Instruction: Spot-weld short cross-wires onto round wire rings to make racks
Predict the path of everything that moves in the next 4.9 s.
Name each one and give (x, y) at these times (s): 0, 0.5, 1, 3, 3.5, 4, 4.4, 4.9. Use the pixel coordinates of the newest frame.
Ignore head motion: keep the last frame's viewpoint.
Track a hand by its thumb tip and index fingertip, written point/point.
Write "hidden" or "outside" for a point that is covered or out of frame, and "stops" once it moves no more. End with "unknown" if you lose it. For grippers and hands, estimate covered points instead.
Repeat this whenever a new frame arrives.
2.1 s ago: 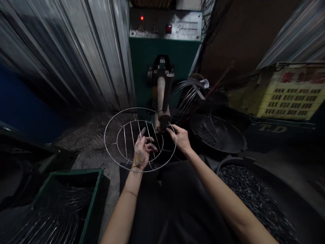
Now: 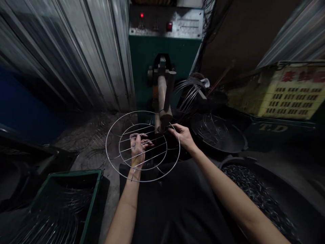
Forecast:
round wire rack with cross-wires: (143, 146) (141, 144) (143, 145) (143, 156) (134, 154) (169, 185) (161, 178) (165, 180)
left hand: (139, 134)/(139, 136) (141, 134)/(139, 135) (139, 137)/(137, 138) (140, 149)/(142, 152) (136, 144)/(136, 148) (167, 192)/(168, 188) (162, 189)/(162, 184) (171, 194)/(169, 192)
right hand: (169, 130)/(167, 129) (168, 128)/(166, 127) (175, 140)/(174, 139) unknown

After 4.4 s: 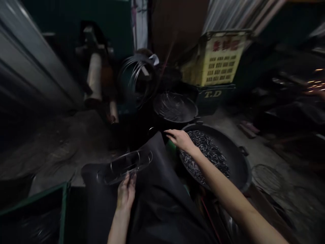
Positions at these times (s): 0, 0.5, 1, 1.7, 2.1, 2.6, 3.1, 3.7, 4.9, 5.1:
round wire rack with cross-wires: (125, 167) (130, 167) (130, 167) (130, 167) (130, 167) (130, 167) (136, 168) (143, 168) (133, 162) (125, 152)
plain wire ring: hidden hidden (140, 81) (187, 110) (190, 112) (196, 117) (134, 185) (137, 181) (128, 160) (118, 150)
left hand: (131, 176)/(130, 172) (139, 177)/(140, 175) unknown
right hand: (169, 135)/(165, 132) (157, 97)/(156, 97) (158, 74)/(158, 79) (211, 113)/(210, 118) (236, 128)/(237, 131) (216, 146)/(210, 146) (156, 170)/(149, 155) (147, 172)/(141, 165) (135, 150)/(131, 149) (125, 139)/(121, 138)

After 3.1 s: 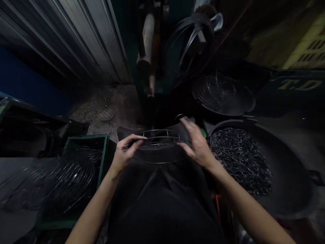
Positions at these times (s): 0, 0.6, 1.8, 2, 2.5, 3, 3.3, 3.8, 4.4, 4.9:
round wire rack with cross-wires: (158, 140) (165, 143) (157, 135) (151, 125) (150, 112) (152, 112) (153, 111) (153, 109) (155, 111) (152, 113)
plain wire ring: (158, 148) (161, 146) (155, 130) (149, 119) (146, 103) (146, 103) (147, 102) (147, 100) (151, 102) (147, 107)
left hand: (141, 141)/(144, 140) (157, 141)/(162, 138) (146, 123)/(148, 125) (139, 112)/(142, 114) (137, 101)/(140, 103) (137, 99)/(140, 100) (139, 98)/(142, 99) (139, 95)/(142, 98) (140, 94)/(141, 98) (141, 107)/(142, 99)
right hand: (180, 144)/(178, 128) (172, 143)/(167, 136) (164, 123)/(160, 121) (157, 110)/(154, 109) (156, 98)/(153, 98) (154, 97)/(153, 96) (156, 96)/(155, 95) (157, 94)/(155, 94) (166, 91)/(165, 88) (154, 105)/(155, 107)

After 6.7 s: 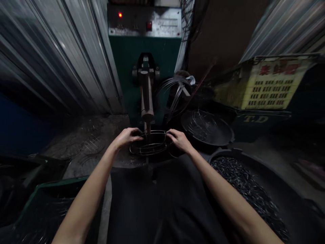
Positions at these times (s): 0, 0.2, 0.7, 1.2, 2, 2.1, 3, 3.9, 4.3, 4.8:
round wire rack with cross-wires: (148, 144) (151, 145) (147, 142) (147, 143) (147, 144) (149, 144) (157, 145) (148, 145) (145, 143) (149, 144)
plain wire ring: (148, 140) (151, 141) (146, 139) (147, 139) (147, 140) (149, 141) (157, 143) (147, 142) (145, 139) (149, 140)
left hand: (143, 139)/(142, 135) (141, 140)/(140, 131) (144, 137)/(146, 134) (144, 137)/(146, 133) (146, 136)/(146, 134) (146, 136)/(145, 133) (153, 145)/(154, 134) (145, 142)/(146, 138) (146, 138)/(146, 133) (146, 137)/(144, 134)
right hand: (167, 134)/(166, 135) (159, 135)/(158, 136) (153, 135)/(152, 134) (151, 137)/(154, 136) (160, 130)/(159, 129) (168, 131)/(168, 130) (165, 140)/(162, 140) (154, 140)/(156, 140) (153, 134)/(154, 134) (164, 130)/(163, 128)

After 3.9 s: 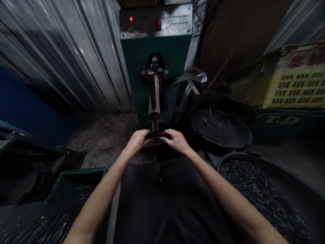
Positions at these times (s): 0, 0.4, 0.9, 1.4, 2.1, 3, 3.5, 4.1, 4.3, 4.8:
round wire rack with cross-wires: (154, 142) (152, 140) (155, 142) (157, 144) (153, 143) (154, 142) (160, 142) (170, 138) (177, 143) (163, 150)
plain wire ring: (154, 140) (152, 137) (155, 138) (158, 140) (153, 140) (155, 138) (161, 138) (171, 135) (178, 140) (163, 147)
left hand: (152, 139)/(152, 136) (152, 136)/(153, 131) (153, 134)/(151, 131) (146, 138)/(145, 131) (151, 135)/(151, 136) (150, 129)/(150, 131) (151, 129)/(150, 131) (154, 135)/(153, 130) (171, 145)/(174, 132) (177, 145)/(176, 147)
right hand: (160, 138)/(163, 138) (160, 132)/(160, 132) (171, 128)/(170, 127) (166, 136)/(166, 137) (158, 137)/(160, 136) (159, 130)/(159, 130) (182, 129)/(179, 127) (185, 138)/(179, 139) (186, 143)/(179, 144) (186, 154)/(183, 155)

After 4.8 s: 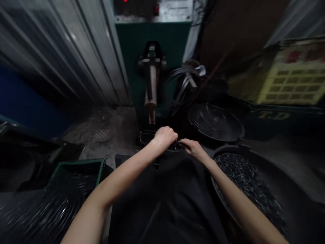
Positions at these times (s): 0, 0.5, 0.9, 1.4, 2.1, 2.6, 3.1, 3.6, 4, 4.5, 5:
round wire rack with cross-wires: (157, 141) (162, 147) (163, 155) (157, 150) (148, 134) (147, 132) (149, 133) (154, 136) (151, 141) (149, 136) (146, 130)
plain wire ring: (157, 138) (163, 145) (164, 152) (158, 147) (148, 131) (147, 128) (149, 130) (154, 131) (151, 137) (149, 132) (146, 127)
left hand: (170, 136)/(170, 138) (145, 143)/(146, 141) (147, 148)/(147, 146) (149, 146)/(148, 143) (146, 129)/(146, 126) (145, 127)/(145, 123) (146, 126)/(145, 123) (138, 133)/(137, 128) (148, 137)/(149, 133) (148, 131)/(146, 128) (147, 126)/(145, 123)
right hand: (179, 144)/(176, 145) (165, 143)/(161, 143) (163, 147)/(163, 148) (163, 144)/(161, 144) (158, 126)/(158, 127) (157, 123)/(157, 124) (160, 120)/(159, 119) (166, 127)/(165, 129) (158, 132)/(159, 132) (155, 128)/(158, 128) (155, 123)/(157, 124)

